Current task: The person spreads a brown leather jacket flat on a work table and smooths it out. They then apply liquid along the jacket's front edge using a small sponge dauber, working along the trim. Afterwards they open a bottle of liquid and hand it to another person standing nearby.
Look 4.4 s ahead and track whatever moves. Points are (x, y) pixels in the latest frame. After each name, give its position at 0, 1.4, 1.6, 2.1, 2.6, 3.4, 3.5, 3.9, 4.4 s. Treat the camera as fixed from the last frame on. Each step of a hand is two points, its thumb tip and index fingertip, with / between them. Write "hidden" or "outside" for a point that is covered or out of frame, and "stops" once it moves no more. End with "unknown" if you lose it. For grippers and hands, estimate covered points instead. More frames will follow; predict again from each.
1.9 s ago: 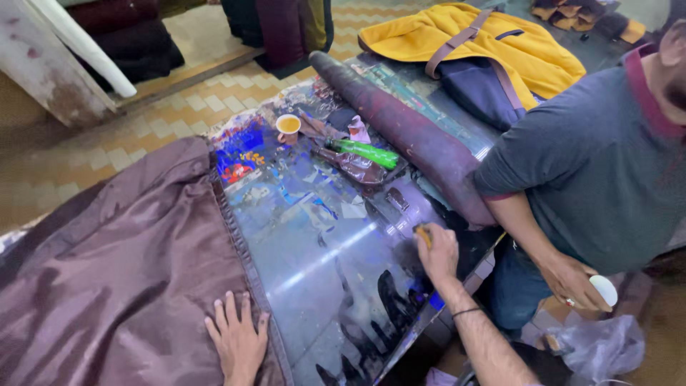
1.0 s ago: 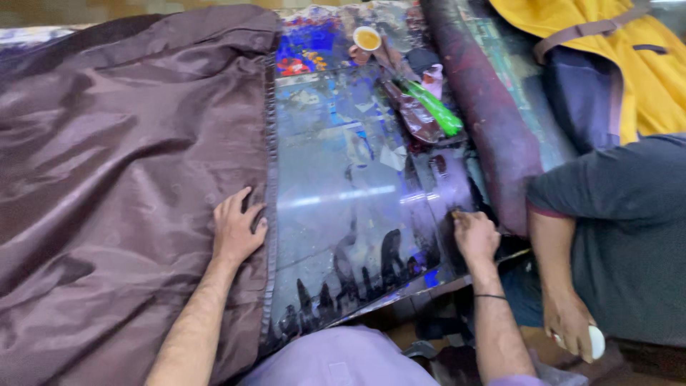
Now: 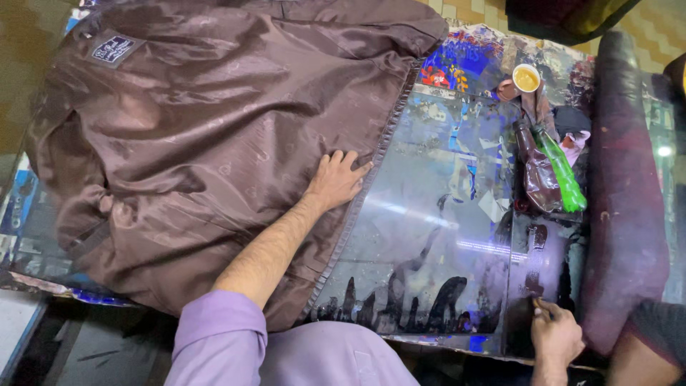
small yellow and blue sponge: (539, 306) (369, 186) (385, 159) (351, 258) (356, 218) (362, 199) (339, 238) (322, 273) (341, 231)
left hand: (360, 184)/(369, 164) (351, 190)/(360, 175) (352, 191)/(361, 176) (354, 187)/(366, 176) (338, 225)/(347, 202) (323, 263)/(330, 240) (318, 258)/(327, 238) (311, 254)/(327, 237) (308, 253)/(324, 237)
right hand: (542, 307)/(543, 301) (387, 191)/(373, 181) (390, 179)/(380, 169) (371, 268)/(353, 258) (372, 229)/(362, 217) (366, 212)/(362, 203) (350, 249)/(344, 240) (341, 272)/(329, 264) (352, 245)/(339, 234)

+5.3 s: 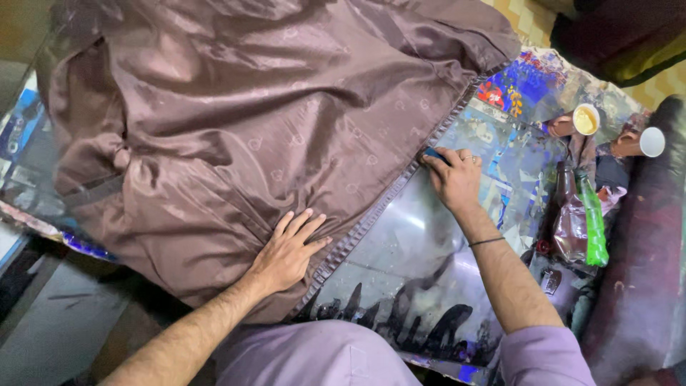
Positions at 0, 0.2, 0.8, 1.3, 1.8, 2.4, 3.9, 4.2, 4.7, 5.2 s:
brown leather jacket: (252, 123) (252, 123) (252, 123) (252, 123) (274, 98) (161, 72) outside outside (256, 118) (268, 122)
small yellow and blue sponge: (431, 154) (457, 140) (537, 316) (552, 333) stops
left hand: (309, 254)/(326, 239) (309, 255)/(326, 240) (319, 248)/(330, 229) (134, 84)/(118, 58) (134, 72)/(65, 46) outside outside (145, 106)/(143, 83) (255, 272)/(250, 300) (351, 231)/(361, 223)
right hand: (429, 172)/(423, 160) (449, 155)/(445, 145) (528, 312)/(539, 317) (429, 304)/(432, 271) (394, 286)/(411, 270) (413, 277)/(428, 265) outside outside (430, 167)/(443, 188) (432, 175)/(450, 159)

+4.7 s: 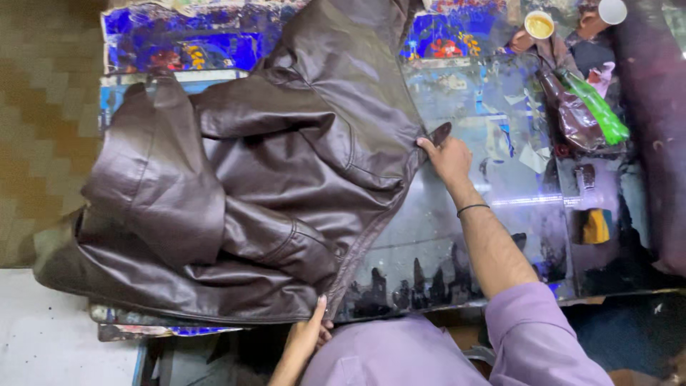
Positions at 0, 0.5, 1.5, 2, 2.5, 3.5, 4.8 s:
small yellow and blue sponge: (596, 225) (596, 225) (596, 225) (596, 225) (620, 195) (585, 223) (434, 168)
left hand: (320, 301)/(328, 327) (379, 227)/(384, 216) (369, 211)/(359, 182) (401, 240)/(406, 215) (431, 210)/(421, 175) (398, 200)/(408, 176) (403, 204)/(404, 175)
right hand: (419, 138)/(440, 149) (423, 145)/(431, 123) (429, 116)/(443, 122) (619, 219)/(635, 213) (592, 200)/(605, 186) (572, 221)/(583, 213) (433, 174)/(429, 166)

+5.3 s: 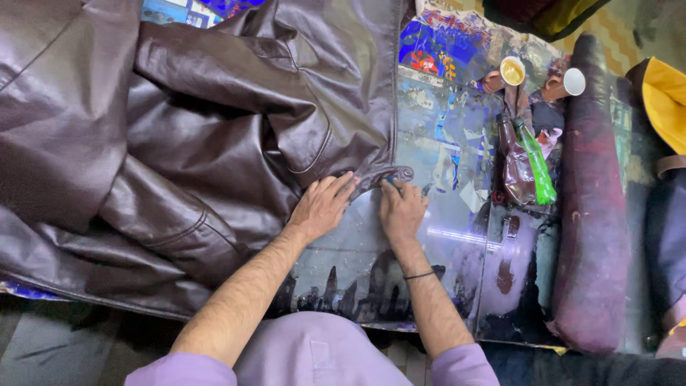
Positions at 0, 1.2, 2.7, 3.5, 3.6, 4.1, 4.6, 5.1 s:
small yellow and blue sponge: (390, 182) (417, 168) (353, 196) (341, 210) (357, 207) (348, 215) (322, 224) (331, 224)
left hand: (344, 207)/(356, 179) (347, 204)/(358, 176) (339, 219)/(338, 177) (333, 235)/(338, 181) (335, 235)/(338, 180) (322, 247)/(325, 198) (314, 260)/(316, 203) (289, 272)/(302, 223)
right hand: (394, 188)/(393, 180) (409, 180)/(409, 171) (369, 203)/(358, 197) (354, 216)/(348, 210) (361, 212)/(355, 207) (359, 220)/(352, 214) (339, 235)/(330, 225) (328, 246)/(321, 234)

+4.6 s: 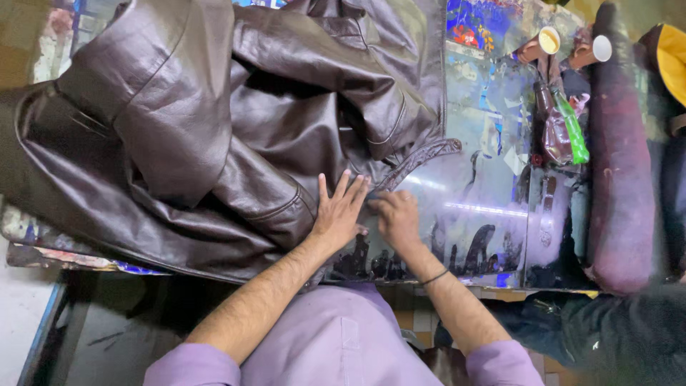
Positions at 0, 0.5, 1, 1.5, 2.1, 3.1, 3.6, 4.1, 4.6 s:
small yellow and blue sponge: (373, 197) (383, 196) (355, 216) (424, 148) (540, 212) (411, 190) (388, 166) (369, 194) (354, 208)
left hand: (365, 232)/(367, 178) (345, 244)/(357, 197) (333, 231)/(346, 193) (346, 181)/(371, 163) (365, 147)/(385, 122) (366, 214)/(361, 181) (356, 211)/(359, 185) (352, 214)/(347, 196) (337, 207)/(348, 188)
right hand: (386, 208)/(378, 199) (378, 218)/(372, 207) (369, 223)/(360, 212) (426, 156)/(423, 149) (532, 214)/(535, 209) (413, 204)/(414, 195) (386, 192)/(376, 182) (380, 208)/(369, 197) (369, 214)/(360, 204)

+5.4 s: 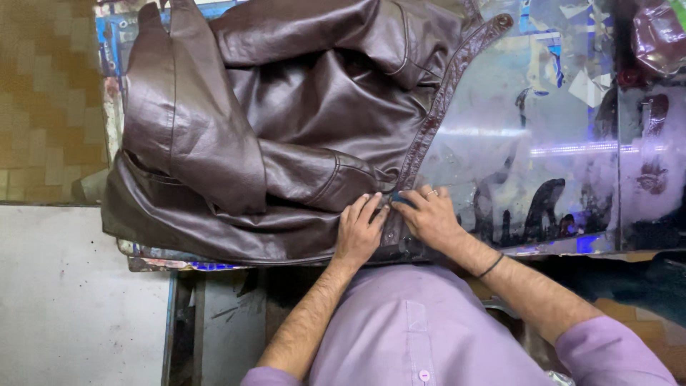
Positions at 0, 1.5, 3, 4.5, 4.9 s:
small yellow and blue sponge: (398, 198) (400, 234) (411, 230) (430, 135) (410, 186)
left hand: (378, 223)/(384, 209) (382, 227)/(393, 205) (380, 226)/(392, 207) (372, 231)/(384, 210) (363, 235)/(374, 209)
right hand: (409, 206)/(399, 198) (419, 242)/(404, 232) (422, 251)/(409, 244) (437, 150)/(428, 146) (421, 201)/(409, 193)

